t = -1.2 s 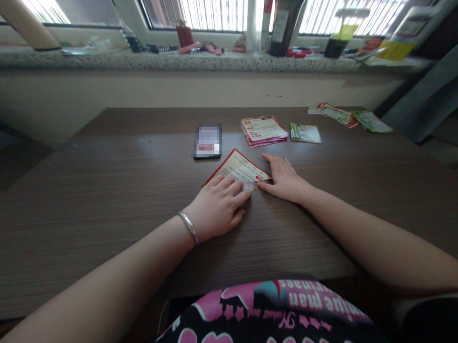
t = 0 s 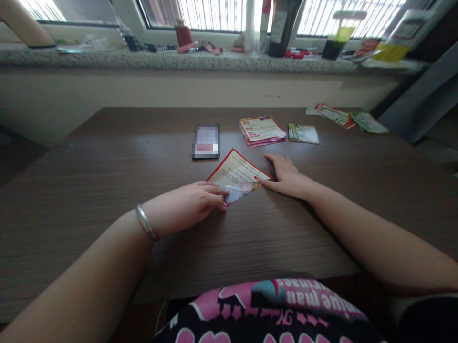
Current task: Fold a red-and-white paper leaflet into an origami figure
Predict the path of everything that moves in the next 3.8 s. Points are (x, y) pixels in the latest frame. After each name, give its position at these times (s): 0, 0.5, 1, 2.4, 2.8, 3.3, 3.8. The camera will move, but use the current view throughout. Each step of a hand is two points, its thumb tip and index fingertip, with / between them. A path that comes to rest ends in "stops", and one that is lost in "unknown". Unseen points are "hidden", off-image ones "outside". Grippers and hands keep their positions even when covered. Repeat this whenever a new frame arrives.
red-and-white paper leaflet: (236, 177) (237, 178) (246, 181) (243, 186) (246, 181) (253, 178) (257, 174)
left hand: (215, 206)/(225, 213) (218, 206)/(223, 213) (225, 196)/(240, 194) (228, 202)/(236, 185) (233, 200)/(238, 191) (235, 213)/(243, 186) (241, 221)/(248, 190)
right hand: (261, 182)/(263, 157) (273, 175)/(268, 154) (274, 166)/(271, 151) (258, 202)/(252, 199) (259, 196)/(255, 196) (260, 184)/(260, 187) (263, 177)/(265, 177)

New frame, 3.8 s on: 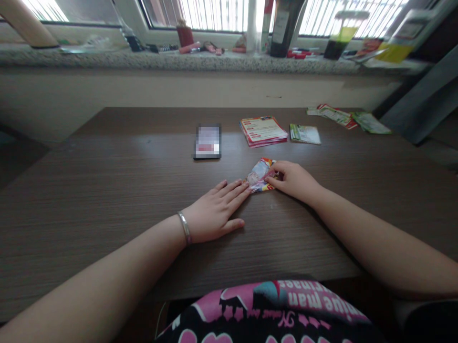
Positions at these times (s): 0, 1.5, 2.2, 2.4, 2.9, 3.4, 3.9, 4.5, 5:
red-and-white paper leaflet: (260, 176) (264, 171) (268, 170) (267, 169) (265, 170) (265, 171) (266, 172) (257, 172) (256, 169)
left hand: (245, 223)/(252, 192) (247, 218)/(255, 193) (247, 217)/(253, 193) (247, 215)/(253, 193) (246, 211)/(252, 194) (235, 208)/(247, 197) (227, 203)/(242, 201) (240, 208)/(252, 198) (243, 211)/(254, 199)
right hand: (267, 178)/(268, 179) (264, 181)/(264, 180) (257, 186)/(261, 186) (257, 186)/(260, 186) (256, 185)/(260, 186) (256, 186)/(260, 187) (256, 187)/(260, 188) (253, 190)/(255, 188) (254, 185)/(261, 150)

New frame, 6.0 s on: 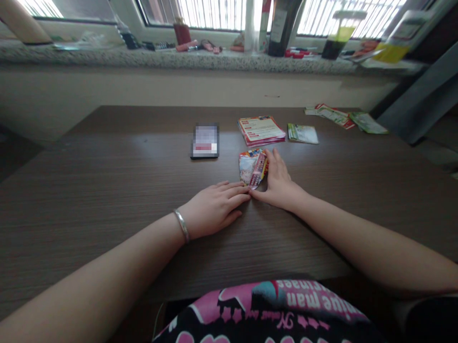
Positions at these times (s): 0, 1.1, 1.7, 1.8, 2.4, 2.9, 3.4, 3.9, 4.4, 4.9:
red-and-white paper leaflet: (253, 169) (254, 170) (253, 170) (253, 170) (252, 171) (253, 170) (250, 171) (251, 173) (252, 174) (249, 179)
left hand: (241, 213)/(251, 199) (241, 213)/(251, 202) (239, 214)/(249, 204) (239, 214)/(248, 204) (239, 215)/(248, 205) (242, 212)/(249, 203) (244, 209)/(250, 198) (231, 217)/(244, 209) (229, 216)/(242, 213) (228, 197)/(235, 186)
right hand: (249, 192)/(265, 151) (256, 184)/(271, 148) (264, 172)/(282, 143) (264, 171)/(282, 143) (271, 167)/(286, 143) (261, 176)/(270, 146) (249, 186)/(256, 154) (250, 186)/(256, 153) (252, 186)/(258, 153) (252, 194)/(253, 154)

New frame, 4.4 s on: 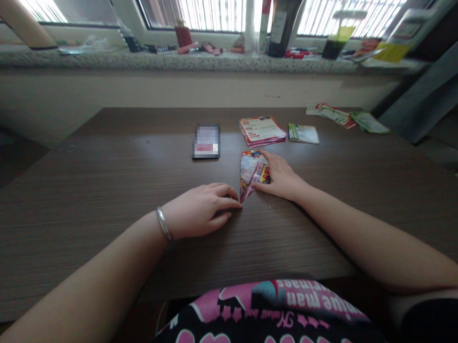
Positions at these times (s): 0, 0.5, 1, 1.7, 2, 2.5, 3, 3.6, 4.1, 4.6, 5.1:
red-and-white paper leaflet: (253, 172) (249, 178) (246, 186) (241, 190) (239, 187) (240, 189) stops
left hand: (230, 214)/(243, 211) (229, 195)/(236, 185) (230, 204)/(242, 191) (228, 201)/(236, 199) (228, 199)/(232, 194) (229, 204)/(229, 188) (228, 191)/(227, 157) (225, 202)/(239, 193) (233, 212)/(238, 209) (249, 210)/(251, 196) (244, 221)/(245, 199)
right hand: (252, 185)/(258, 152) (253, 193)/(254, 153) (253, 198)/(248, 157) (267, 170)/(256, 158) (260, 182)/(251, 178) (251, 206)/(245, 192) (256, 202)/(248, 192) (260, 202)/(251, 191) (269, 216)/(260, 194) (265, 207)/(255, 192) (263, 202)/(257, 198)

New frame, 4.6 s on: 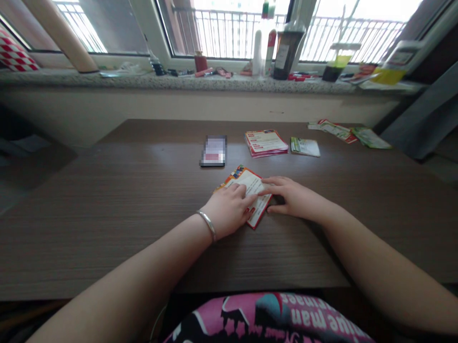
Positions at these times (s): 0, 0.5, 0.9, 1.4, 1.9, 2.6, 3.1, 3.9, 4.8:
left hand: (254, 211)/(256, 199) (249, 221)/(250, 202) (251, 224)/(252, 201) (253, 222)/(255, 200) (253, 222)/(258, 202) (254, 221)/(254, 200) (254, 221)/(252, 200) (256, 218)/(258, 198) (254, 223)/(267, 211)
right hand: (268, 209)/(259, 196) (266, 205)/(260, 201) (267, 202)/(264, 200) (268, 201)/(267, 197) (269, 201)/(265, 193) (266, 199)/(262, 197) (265, 198)/(263, 197) (267, 186)/(265, 187) (274, 178)/(274, 172)

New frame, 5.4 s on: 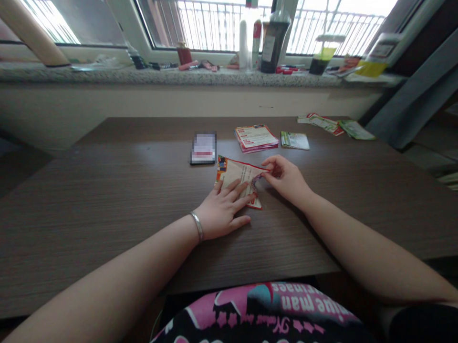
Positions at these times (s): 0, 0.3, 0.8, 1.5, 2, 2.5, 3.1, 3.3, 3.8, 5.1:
red-and-white paper leaflet: (239, 181) (245, 178) (242, 177) (240, 177) (247, 179) (246, 188) (243, 186) (243, 185) (237, 179) (244, 179)
left hand: (251, 220)/(255, 197) (248, 219)/(252, 193) (250, 224)/(254, 197) (245, 211)/(246, 197) (244, 207)/(249, 175) (248, 204)/(248, 168) (244, 199)/(246, 171) (244, 197)/(247, 172) (241, 186)/(238, 170) (240, 187)/(243, 180)
right hand: (264, 174)/(262, 167) (269, 168)/(270, 161) (264, 176)/(264, 173) (261, 181)/(261, 179) (260, 178)/(260, 171) (257, 187)/(255, 187) (255, 187)/(252, 185) (255, 185)/(254, 182) (254, 190)/(251, 181) (258, 184)/(253, 180)

